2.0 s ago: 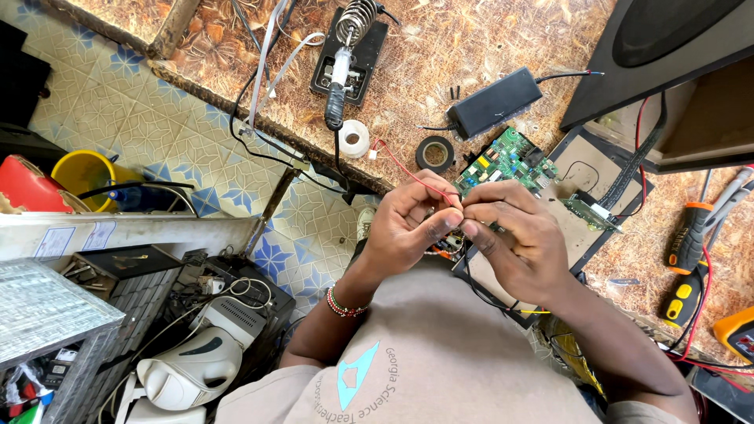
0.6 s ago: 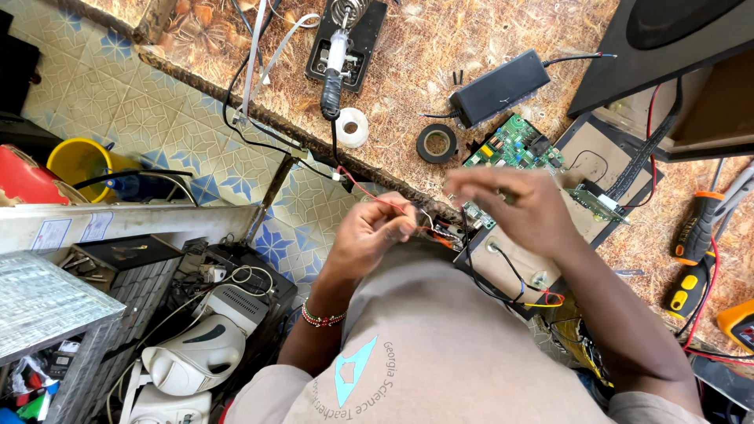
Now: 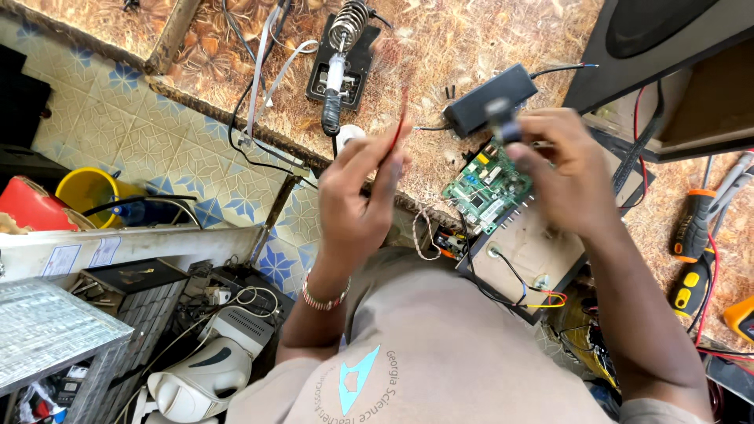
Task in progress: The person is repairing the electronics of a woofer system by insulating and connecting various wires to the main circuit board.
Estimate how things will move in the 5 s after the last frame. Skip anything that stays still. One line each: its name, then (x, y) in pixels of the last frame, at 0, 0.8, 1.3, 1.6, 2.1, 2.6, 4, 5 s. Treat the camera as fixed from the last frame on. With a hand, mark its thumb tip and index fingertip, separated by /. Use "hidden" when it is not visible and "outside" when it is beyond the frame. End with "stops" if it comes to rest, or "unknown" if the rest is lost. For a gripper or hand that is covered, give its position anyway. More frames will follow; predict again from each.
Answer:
black electrical tape roll: (504, 125) (519, 212) (492, 217) (509, 199) (514, 195) (506, 194) (515, 195) (526, 183)
short red wire with connector: (398, 132) (445, 50) stops
left hand: (398, 155)/(405, 122) (499, 224)/(499, 197) (468, 219)/(467, 219) (481, 201)/(483, 186) (489, 201)/(485, 189) (478, 197)/(477, 199) (494, 196)/(503, 169) (502, 195)/(507, 180)
right hand: (511, 148)/(512, 125) (500, 241)/(505, 221) (487, 244)/(486, 225) (499, 231)/(506, 207) (505, 228)/(509, 205) (494, 216)/(498, 196) (508, 225)/(515, 201) (503, 205)/(520, 185)

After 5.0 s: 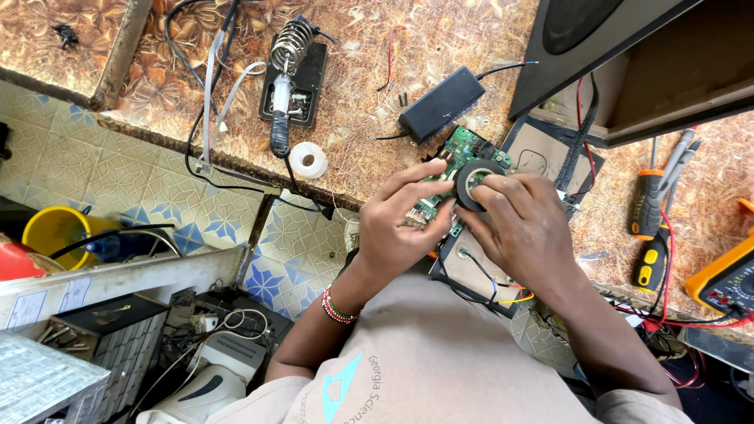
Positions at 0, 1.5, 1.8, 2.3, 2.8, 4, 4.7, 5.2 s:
black electrical tape roll: (478, 185) (590, 230) stops
small piece of black tape: hidden (525, 225) (515, 221) (507, 227) (620, 268) (504, 227) (452, 188) (452, 190)
left hand: (452, 202)/(453, 186) (497, 244)/(520, 226) (483, 243)/(506, 219) (480, 247)/(505, 230) (502, 290)/(486, 284) (423, 192)/(424, 184) (444, 189)/(451, 182) (445, 186)/(451, 186)
right hand: (458, 209)/(469, 189) (557, 241)/(582, 232) (514, 236)/(529, 222) (513, 234)/(513, 225) (630, 271)/(628, 271) (511, 226)/(514, 226) (461, 189)/(461, 185) (460, 192)/(459, 187)

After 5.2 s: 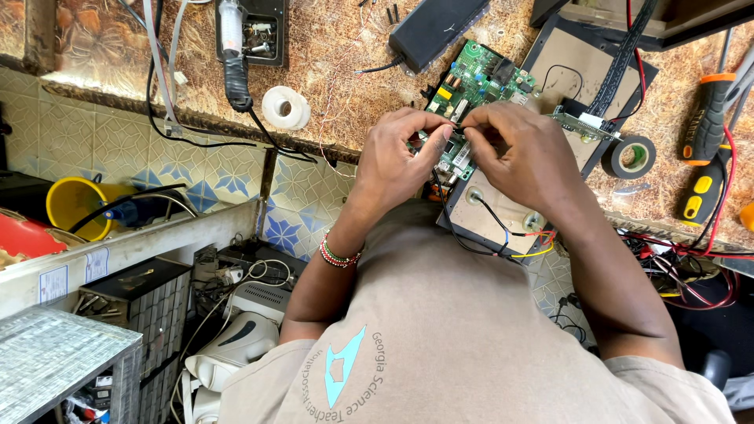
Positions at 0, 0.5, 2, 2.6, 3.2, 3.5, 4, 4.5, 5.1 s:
thin twisted red and white wire: (337, 171) (342, 172) (351, 169) (401, 149) (448, 131) (467, 137) (421, 149) (369, 163) (364, 163)
small piece of black tape: (457, 127) (454, 133) (468, 123) (484, 128) (490, 136) (503, 141) (492, 134) (480, 128) (476, 124)
left hand: (448, 124)/(456, 123) (448, 129)/(455, 129) (468, 136)/(466, 123) (477, 136)/(477, 124) (483, 141)/(479, 133) (490, 141)/(486, 134) (491, 135)/(487, 138) (477, 125)/(484, 133) (473, 132)/(475, 119)
right hand: (467, 130)/(466, 123) (452, 154)/(455, 141) (477, 131)/(473, 129) (489, 139)/(490, 123) (497, 138)/(491, 133) (525, 139)/(518, 145) (498, 141)/(496, 135) (489, 130)/(485, 123) (484, 129)/(481, 119)

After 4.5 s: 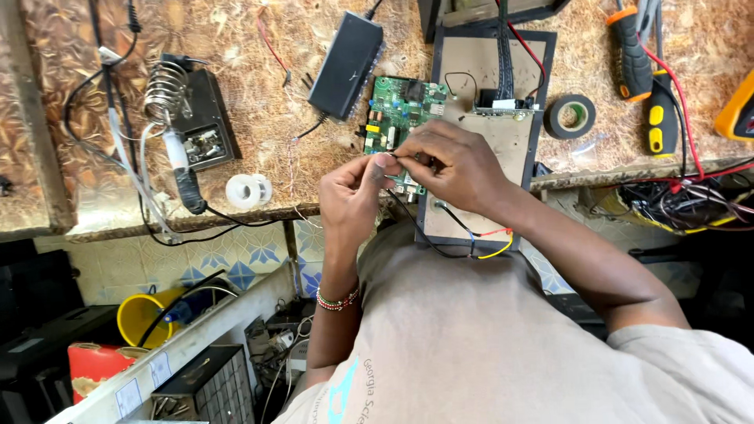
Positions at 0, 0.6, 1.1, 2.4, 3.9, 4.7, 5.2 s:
black electrical tape roll: (571, 115) (571, 115) (571, 115) (571, 115) (470, 169) (468, 155) (471, 169)
left hand: (385, 155)/(398, 158) (385, 162)/(385, 150) (389, 162)/(388, 147) (387, 161)/(383, 169) (414, 192)/(414, 177) (416, 189)/(415, 167) (426, 193)/(424, 185)
right hand: (401, 154)/(395, 149) (397, 154)/(392, 147) (399, 151)/(397, 150) (606, 97)/(593, 98) (469, 205)/(450, 184) (448, 196)/(457, 172) (452, 209)/(458, 179)

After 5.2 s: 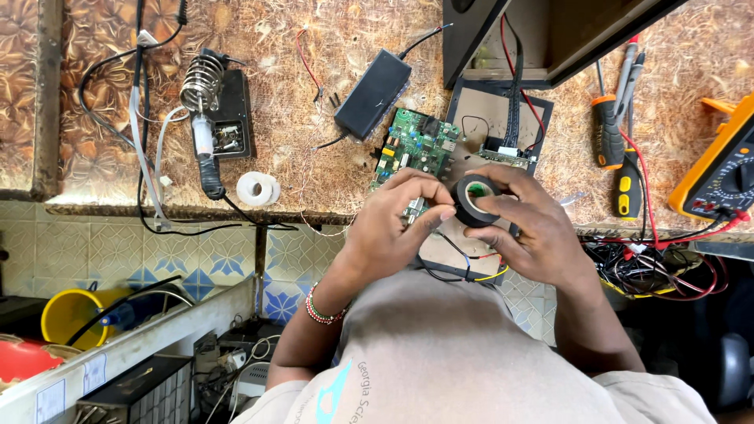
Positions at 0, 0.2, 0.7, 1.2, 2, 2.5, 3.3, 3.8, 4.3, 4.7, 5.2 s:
black electrical tape roll: (477, 200) (476, 191) (488, 178) (478, 181) (576, 159) stops
thin twisted red and white wire: (325, 234) (325, 234) (325, 234) (325, 234) (325, 234) (325, 234) (325, 234) (309, 231) stops
small piece of black tape: hidden hidden hidden hidden (420, 180) (479, 190) (426, 179) (404, 166) (411, 171) stops
left hand: (449, 209)/(447, 203) (453, 206)/(446, 203) (479, 230)/(441, 153) (462, 201)/(457, 196) (421, 192)/(417, 182) (454, 207)/(475, 189) (395, 182)/(381, 171) (394, 179)/(398, 174) (403, 180)/(405, 163) (408, 182)/(408, 169) (409, 181)/(409, 171)
right hand: (467, 228)/(476, 203) (471, 219)/(478, 193) (477, 204)/(490, 183) (461, 210)/(474, 189) (548, 168)/(579, 154) (483, 211)/(491, 195) (432, 180)/(432, 173) (415, 163)/(412, 159) (423, 174)/(414, 172) stops

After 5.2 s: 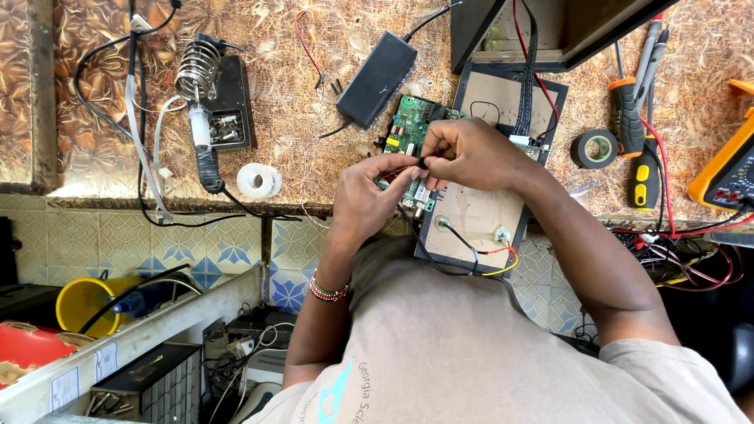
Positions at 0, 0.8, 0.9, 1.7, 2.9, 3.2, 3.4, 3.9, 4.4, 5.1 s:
small piece of black tape: (423, 163) (417, 160) (417, 166) (411, 162) (407, 169) (412, 173) (408, 167) (410, 163) (411, 158) (413, 167)
left hand: (418, 169)/(418, 158) (414, 171)/(416, 164) (415, 173)/(418, 166) (411, 177)/(407, 163) (399, 171)/(410, 170) (406, 175)/(413, 166) (400, 174)/(408, 165) (405, 172)/(410, 163) (412, 165)/(410, 155) (404, 168)/(409, 168)
right hand: (429, 166)/(421, 164) (423, 158)/(418, 151) (421, 160)/(419, 159) (420, 157)/(412, 155) (422, 177)/(412, 167) (419, 177)/(412, 169) (414, 169)/(410, 162) (422, 164)/(423, 167) stops

